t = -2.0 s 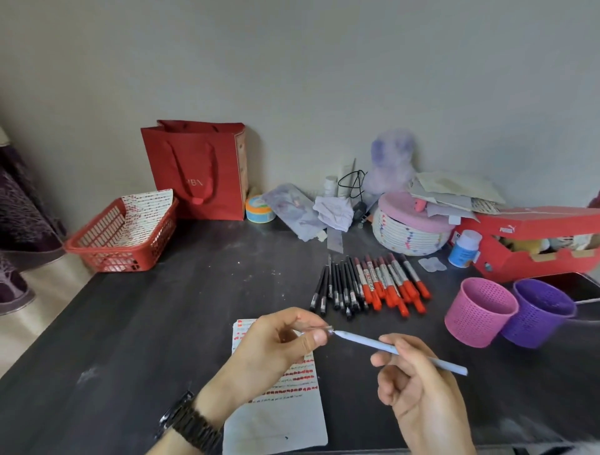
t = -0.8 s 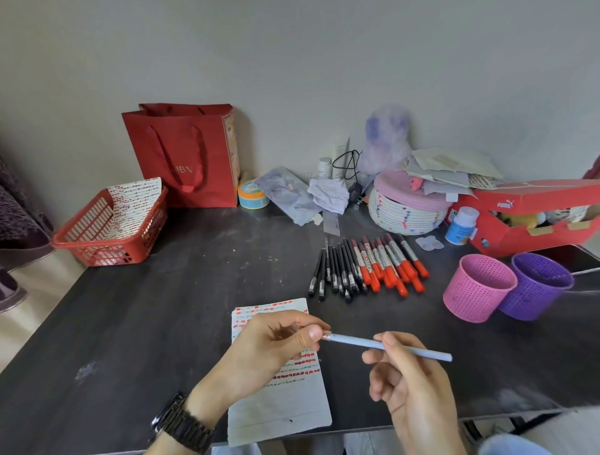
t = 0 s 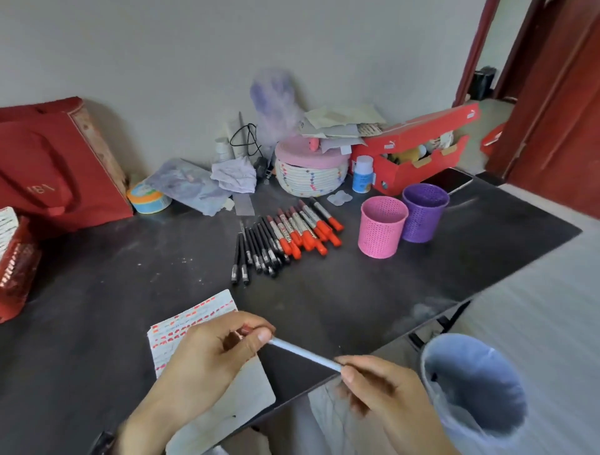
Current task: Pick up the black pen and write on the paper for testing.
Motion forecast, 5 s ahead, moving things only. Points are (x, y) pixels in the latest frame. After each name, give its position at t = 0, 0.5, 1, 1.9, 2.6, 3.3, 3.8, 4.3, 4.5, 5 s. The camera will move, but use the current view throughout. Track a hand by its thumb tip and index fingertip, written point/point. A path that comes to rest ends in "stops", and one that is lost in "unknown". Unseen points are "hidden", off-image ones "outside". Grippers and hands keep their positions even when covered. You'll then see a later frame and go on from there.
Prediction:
light blue pen: (298, 351) (501, 378) (459, 415) hidden hidden hidden hidden hidden hidden hidden
black pen: (236, 260) (236, 260) (236, 260) (236, 260) (236, 260) (236, 254) (205, 236) (270, 324) (271, 337) (288, 317)
left hand: (265, 333)/(273, 327) (424, 321)/(416, 290) (419, 306)/(411, 281) (416, 305)/(411, 281) (260, 263)/(261, 253) (229, 266)/(218, 268) (205, 250)/(194, 261) (238, 365)/(231, 366) (238, 373)/(225, 379) (214, 369)/(206, 383)
right hand: (340, 372)/(330, 364) (500, 428)/(487, 424) (466, 436)/(459, 433) (453, 415)/(455, 407) (371, 312)/(364, 299) (291, 303)/(288, 280) (289, 302)/(286, 280) (260, 331)/(257, 336) (255, 340)/(259, 343) (264, 315)/(267, 335)

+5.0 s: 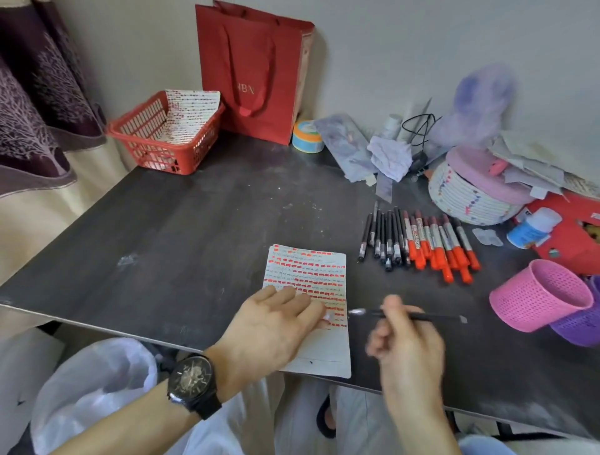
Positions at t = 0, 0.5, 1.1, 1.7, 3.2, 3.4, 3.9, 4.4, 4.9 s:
black pen: (408, 315) (390, 299) (383, 315) (376, 316) (391, 312) (387, 312) (383, 315) (369, 315) (361, 315)
left hand: (321, 312)/(305, 318) (345, 333)/(320, 285) (346, 338)/(330, 278) (347, 337)/(330, 276) (323, 293)/(331, 292) (326, 298)/(323, 290) (328, 306)/(324, 289) (329, 311)/(333, 289) (330, 313)/(336, 299)
right hand: (385, 298)/(382, 317) (364, 283)/(360, 295) (355, 301)/(366, 325) (350, 306)/(363, 326) (377, 294)/(372, 299) (376, 295)/(370, 301) (369, 298)/(367, 304) (355, 302)/(354, 307) (343, 302)/(345, 309)

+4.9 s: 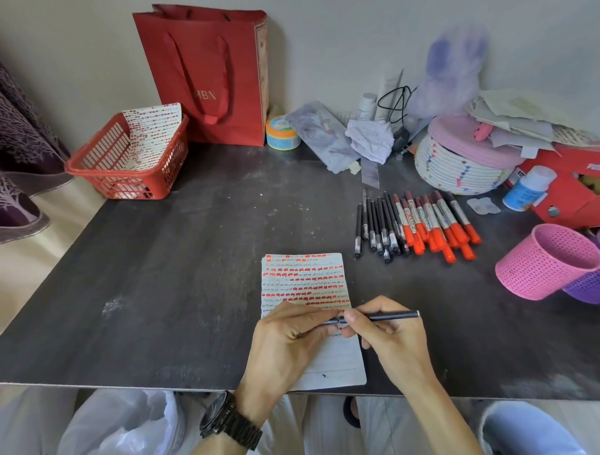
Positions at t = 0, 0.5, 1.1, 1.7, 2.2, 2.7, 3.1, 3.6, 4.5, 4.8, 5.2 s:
black pen: (367, 318) (362, 313) (150, 293) (142, 324) (147, 318) stops
black pen: (358, 231) (358, 231) (358, 231) (358, 231) (358, 231) (358, 231) (360, 226) (324, 191) (396, 390) (389, 331) (425, 293)
left hand: (334, 324)/(338, 309) (336, 321)/(340, 301) (139, 310)/(139, 304) (129, 345)/(127, 341) (160, 348)/(145, 330) (357, 240)/(347, 229) (367, 239)/(345, 241) (320, 212)/(322, 224) (353, 398)/(353, 392) (346, 334)/(338, 337) (327, 308)/(307, 320)
right hand: (346, 311)/(349, 318) (349, 318)/(347, 316) (326, 344)/(323, 326) (327, 341)/(324, 326) (325, 336)/(321, 323) (350, 363)/(343, 341) (350, 367)/(344, 340) (345, 362)/(346, 332) (363, 381)/(362, 396) (361, 319)/(359, 335) (401, 280)/(400, 290)

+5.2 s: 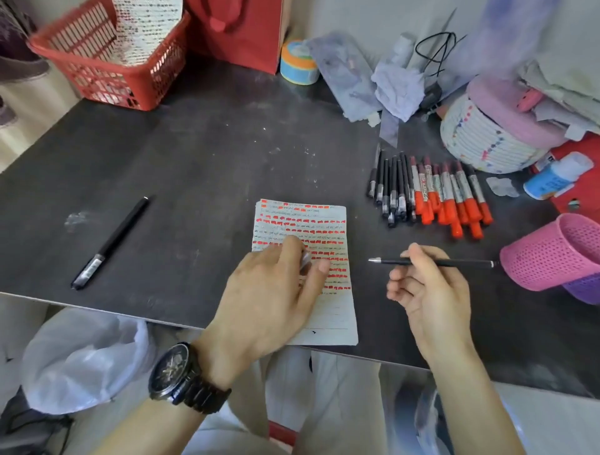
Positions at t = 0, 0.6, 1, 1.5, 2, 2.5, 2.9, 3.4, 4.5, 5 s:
black pen: (431, 263) (403, 269) (397, 272) (396, 272) (395, 273) (416, 272) (404, 276) (394, 277) (275, 227) (164, 251)
left hand: (323, 259)/(297, 269) (356, 324)/(341, 260) (355, 325)/(340, 261) (356, 324)/(341, 258) (355, 324)/(339, 259) (318, 268)/(336, 263) (326, 263)/(333, 246) (327, 271)/(332, 260) (120, 250)/(119, 224) (64, 284)/(80, 254)
right hand: (407, 245)/(405, 255) (369, 255)/(382, 284) (367, 261)/(380, 286) (366, 263)/(380, 286) (367, 263)/(377, 285) (411, 258)/(386, 257) (408, 260)/(388, 266) (403, 263)/(382, 269) (226, 241)/(228, 247) (103, 257)/(127, 242)

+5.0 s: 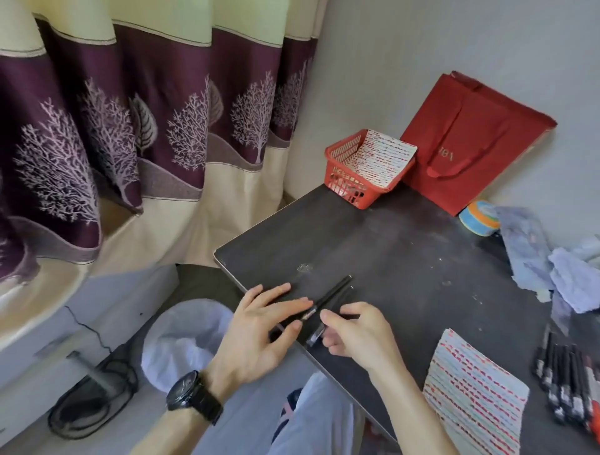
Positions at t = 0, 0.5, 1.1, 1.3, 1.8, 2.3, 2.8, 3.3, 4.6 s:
black pen: (329, 316) (333, 311) (331, 311) (331, 311) (341, 314) (352, 317) stops
clear pen with black grip: (542, 351) (542, 351) (542, 351) (542, 351) (542, 351) (546, 346) (552, 332) outside outside
left hand: (298, 319)/(310, 301) (296, 326)/(310, 311) (302, 332)/(309, 314) (300, 333)/(311, 312) (401, 331)/(423, 305) (559, 369)/(530, 348) (546, 346)/(532, 339) outside outside/(513, 423)
right hand: (321, 311)/(337, 307) (333, 304)/(328, 329) (330, 306)/(326, 334) (330, 308)/(325, 339) (520, 442)/(524, 446) outside outside outside (554, 453)/outside

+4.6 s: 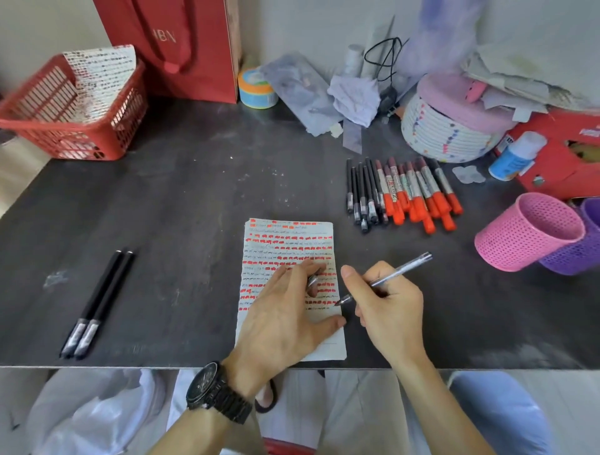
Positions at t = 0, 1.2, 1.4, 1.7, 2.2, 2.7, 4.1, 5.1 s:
clear pen with black grip: (384, 279) (373, 282) (375, 281) (374, 281) (397, 274) (389, 273) (156, 210) (68, 292)
left hand: (342, 320)/(321, 265) (345, 318)/(319, 264) (344, 317)/(319, 264) (344, 317)/(320, 263) (341, 308)/(324, 269) (315, 278)/(321, 268) (116, 252)/(123, 241) (22, 341)/(28, 329)
right hand: (347, 267)/(365, 297) (344, 276)/(356, 298) (344, 277)/(358, 298) (344, 275)/(357, 297) (364, 259)/(367, 286) (377, 265)/(373, 272) (309, 321)/(309, 302) (126, 344)/(141, 309)

